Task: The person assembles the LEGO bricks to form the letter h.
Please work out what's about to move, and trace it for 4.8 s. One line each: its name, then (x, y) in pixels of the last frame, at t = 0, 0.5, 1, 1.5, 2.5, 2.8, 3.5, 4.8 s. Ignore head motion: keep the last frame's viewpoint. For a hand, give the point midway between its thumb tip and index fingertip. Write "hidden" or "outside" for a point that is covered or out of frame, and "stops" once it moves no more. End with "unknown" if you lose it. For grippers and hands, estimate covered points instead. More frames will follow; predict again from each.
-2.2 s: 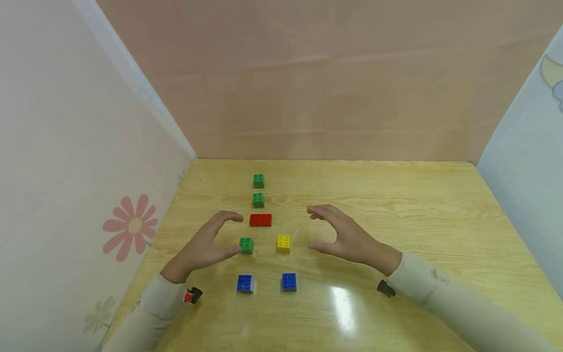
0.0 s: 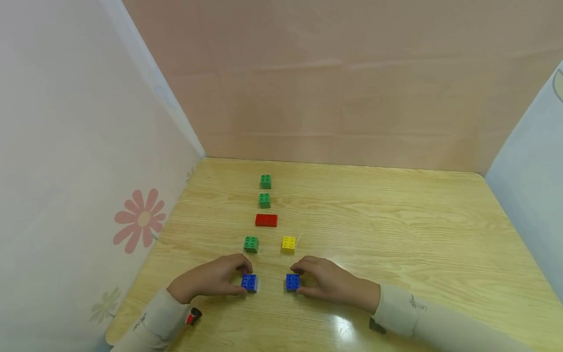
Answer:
blue square brick: (250, 283) (250, 283) (254, 279) (258, 278) (262, 277) stops
blue square brick: (293, 283) (293, 283) (293, 282) (293, 282) (272, 271) (268, 271) stops
left hand: (252, 287) (251, 287) (254, 285) (259, 283) (263, 283) stops
right hand: (298, 285) (298, 286) (298, 286) (297, 287) (277, 277) (271, 278) stops

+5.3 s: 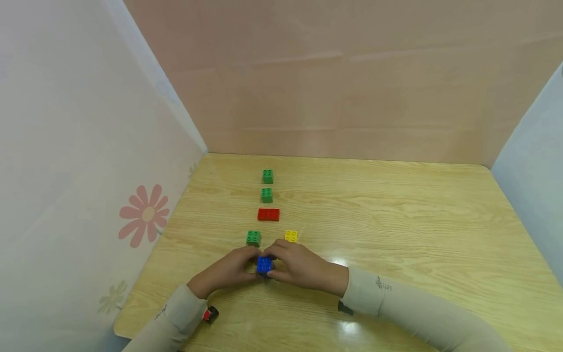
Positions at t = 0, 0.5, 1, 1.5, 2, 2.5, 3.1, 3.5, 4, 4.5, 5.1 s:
blue square brick: (264, 264) (264, 265) (263, 265) (264, 265) (263, 263) (263, 264) (264, 265) (264, 265) (264, 264) (263, 264) (250, 262)
left hand: (268, 273) (269, 274) (269, 274) (269, 275) (268, 275) (268, 274) (268, 275) (268, 276) (269, 276) (269, 274) (254, 272)
right hand: (268, 269) (267, 270) (267, 271) (268, 271) (267, 269) (267, 269) (267, 271) (268, 272) (268, 270) (270, 266) (285, 243)

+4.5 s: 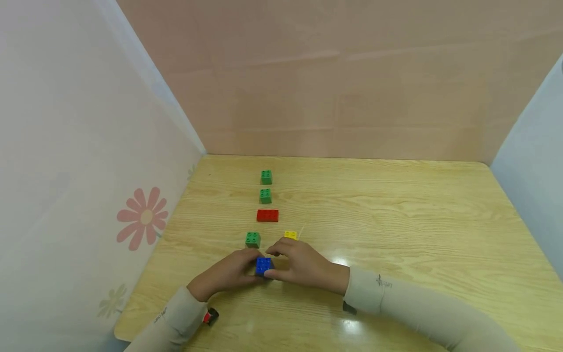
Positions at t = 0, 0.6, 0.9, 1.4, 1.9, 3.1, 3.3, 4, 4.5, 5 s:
blue square brick: (263, 274) (255, 272) (243, 263) (234, 252) stops
blue square brick: (263, 265) (250, 263) (236, 255) (227, 243) stops
green square brick: (252, 240) (252, 240) (252, 240) (252, 240) (252, 240) (255, 240) (254, 239) (257, 239) (262, 244) (271, 248)
left hand: (269, 275) (254, 273) (241, 266) (229, 250) (241, 238) (253, 243) (257, 241) (259, 239) (266, 245) (274, 247)
right hand: (269, 267) (285, 244) (287, 241) (294, 240) (296, 241) (300, 242) stops

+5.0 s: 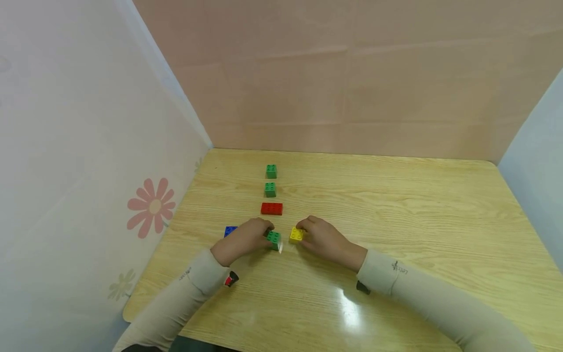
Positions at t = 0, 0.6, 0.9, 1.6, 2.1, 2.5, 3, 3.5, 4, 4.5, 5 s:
green square brick: (274, 240) (285, 240) (288, 239) (292, 239) (293, 240) (291, 239) (289, 238) (289, 240) (291, 243) stops
left hand: (277, 240) (287, 241) (292, 240) stops

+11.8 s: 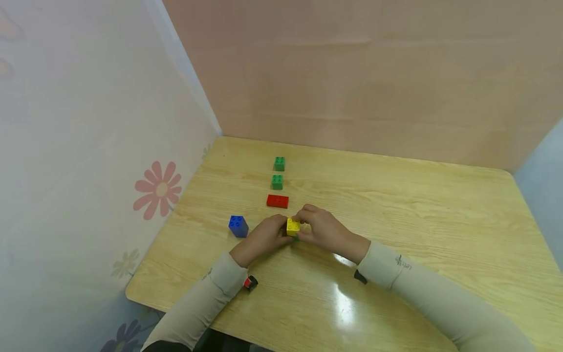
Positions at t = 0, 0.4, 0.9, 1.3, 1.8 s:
green square brick: (295, 239) (295, 240) (295, 238) (285, 240) (277, 240)
yellow square brick: (293, 227) (293, 227) (294, 228) (283, 228) (275, 228)
left hand: (297, 235) (298, 236) (296, 234) (286, 235) (277, 236)
right hand: (299, 231) (299, 231) (299, 229) (301, 200) (290, 201)

